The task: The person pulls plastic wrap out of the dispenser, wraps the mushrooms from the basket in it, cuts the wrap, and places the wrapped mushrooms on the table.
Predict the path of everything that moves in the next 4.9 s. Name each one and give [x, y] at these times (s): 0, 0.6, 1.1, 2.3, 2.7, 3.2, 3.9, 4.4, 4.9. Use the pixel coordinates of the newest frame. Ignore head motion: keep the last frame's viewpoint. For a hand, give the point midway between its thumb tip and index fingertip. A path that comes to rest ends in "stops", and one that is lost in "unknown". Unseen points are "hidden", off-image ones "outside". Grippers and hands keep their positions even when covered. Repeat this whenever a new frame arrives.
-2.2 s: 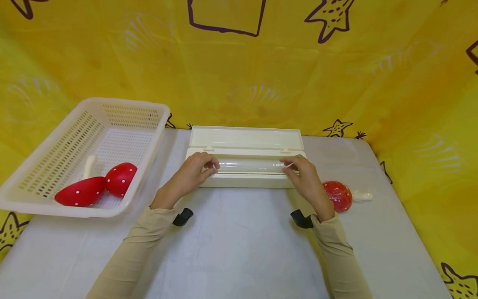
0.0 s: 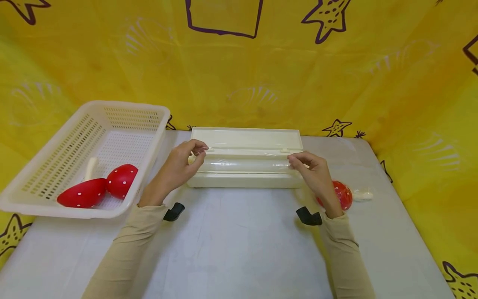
clear plastic wrap: [246, 159] [247, 157] [248, 150] [250, 150] [252, 150] [251, 147] [250, 135] [253, 129] [253, 126]
cream plastic wrap dispenser: [245, 163] [245, 163] [245, 157] [245, 157] [245, 156] [246, 156] stops
left hand: [201, 152] [201, 153] [200, 144] [201, 141] [201, 141] [202, 140] [200, 124] [199, 113] [197, 104]
right hand: [288, 159] [291, 156] [291, 143] [296, 145] [304, 144] [299, 140] [301, 123] [305, 113] [308, 106]

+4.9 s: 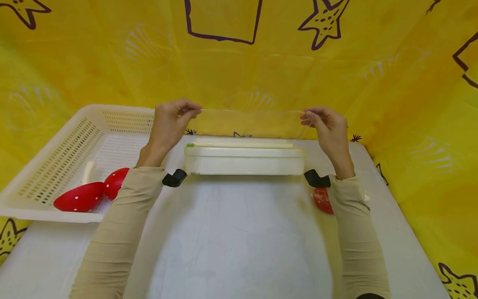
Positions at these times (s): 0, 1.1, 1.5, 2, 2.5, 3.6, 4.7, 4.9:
clear plastic wrap: [250, 130] [251, 117] [252, 111] [252, 119] [252, 139] [249, 180] [243, 193] [243, 209]
left hand: [195, 108] [193, 87] [190, 77] [188, 93] [182, 130] [184, 201] [190, 232] [191, 245]
right hand: [305, 111] [312, 91] [320, 82] [324, 100] [328, 131] [312, 197] [295, 229] [293, 240]

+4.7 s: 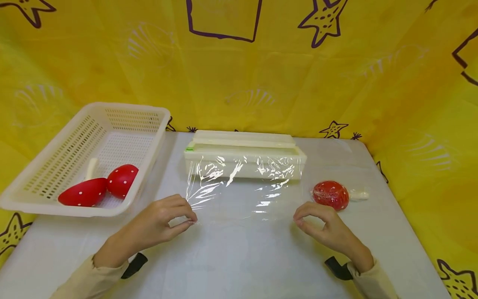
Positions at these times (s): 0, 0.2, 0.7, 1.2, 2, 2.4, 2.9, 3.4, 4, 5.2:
clear plastic wrap: [243, 189] [243, 205] [244, 222] stops
red spotted toy mushroom: [122, 180] [122, 180] [122, 180] [122, 180] [122, 180] [127, 178] [127, 176] [127, 177] [122, 172] [150, 167]
left hand: [191, 227] [192, 239] [193, 262] [191, 268] [160, 201] [123, 179] [123, 179] [120, 180] [117, 173] [142, 172]
right hand: [295, 225] [293, 236] [291, 256] [287, 256] [289, 249] stops

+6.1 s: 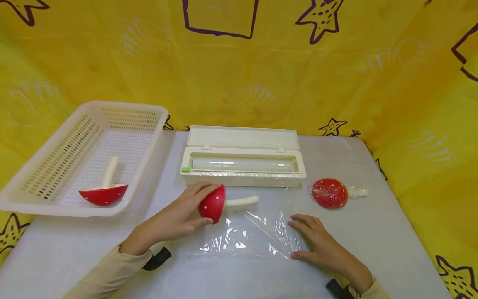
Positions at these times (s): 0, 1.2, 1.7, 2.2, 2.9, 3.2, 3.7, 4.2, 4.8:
clear plastic wrap: [243, 223] [247, 221] [245, 220] [244, 220] [244, 211] [244, 205] [242, 195] stops
red spotted toy mushroom: [220, 203] [235, 210] [234, 210] [234, 210] [234, 210] [233, 205] [232, 195] stops
left hand: [213, 206] [224, 212] [204, 226] [187, 253] [185, 236] [183, 222] [184, 203] [194, 189] [202, 183]
right hand: [286, 242] [284, 235] [285, 247] [285, 253] [287, 238] [289, 227] [288, 210] [283, 196] [273, 184]

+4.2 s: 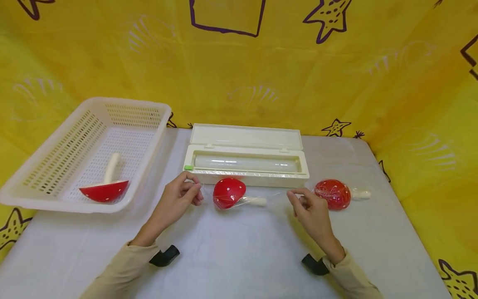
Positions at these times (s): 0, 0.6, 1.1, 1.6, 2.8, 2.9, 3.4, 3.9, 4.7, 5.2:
clear plastic wrap: [246, 194] [244, 192] [244, 191] [245, 192] [246, 185] [246, 185] [246, 186] [247, 185] [247, 175] [247, 167]
red spotted toy mushroom: [235, 194] [234, 194] [234, 196] [236, 200] [238, 187] [238, 186] [238, 186] [240, 185] [238, 175] [238, 164]
left hand: [196, 188] [205, 182] [215, 184] [223, 191] [224, 193] [225, 193] [227, 192] [228, 191] [228, 178] [228, 164]
right hand: [286, 197] [276, 185] [252, 196] [251, 205] [259, 197] [259, 197] [258, 198] [258, 199] [260, 184] [260, 177]

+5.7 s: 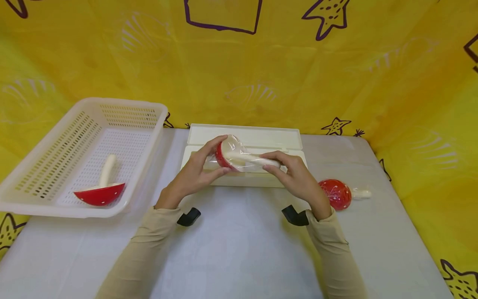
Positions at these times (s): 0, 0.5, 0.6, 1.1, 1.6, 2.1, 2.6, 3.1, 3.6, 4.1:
red spotted toy mushroom: [236, 155] [236, 151] [235, 151] [235, 149] [235, 149] [235, 148] stops
right hand: [259, 164] [261, 159] [261, 158] [265, 156] [265, 156] [265, 155] stops

